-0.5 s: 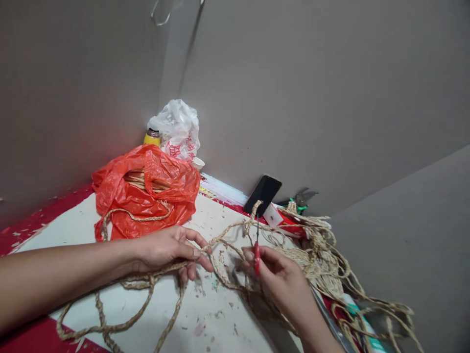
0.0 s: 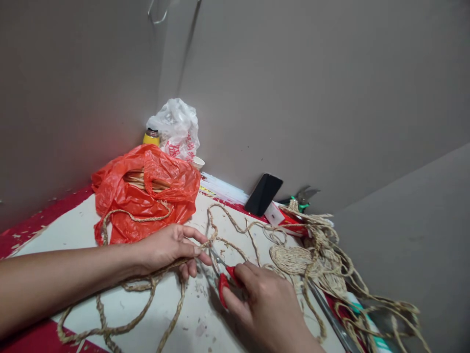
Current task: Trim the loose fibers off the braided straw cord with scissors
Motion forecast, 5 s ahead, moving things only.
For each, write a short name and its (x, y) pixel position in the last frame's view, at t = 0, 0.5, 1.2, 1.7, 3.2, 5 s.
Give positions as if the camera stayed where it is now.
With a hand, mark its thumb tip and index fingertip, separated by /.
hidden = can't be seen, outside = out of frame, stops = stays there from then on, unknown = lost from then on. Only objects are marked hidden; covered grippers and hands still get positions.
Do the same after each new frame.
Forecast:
red-handled scissors: (225, 272) (224, 272) (224, 271) (221, 272) (231, 263) (211, 295)
long braided straw cord: (200, 249) (199, 250) (198, 248) (199, 248) (194, 253) (180, 273)
left hand: (209, 250)/(206, 244) (209, 253)/(207, 247) (207, 249)/(206, 244) (209, 250)/(206, 245) (201, 251)/(207, 245) (203, 264)/(192, 259)
right hand: (228, 282)/(238, 292) (227, 279)/(237, 296) (226, 277)/(234, 291) (225, 281)/(235, 293) (231, 269)/(241, 290) (219, 305)/(222, 304)

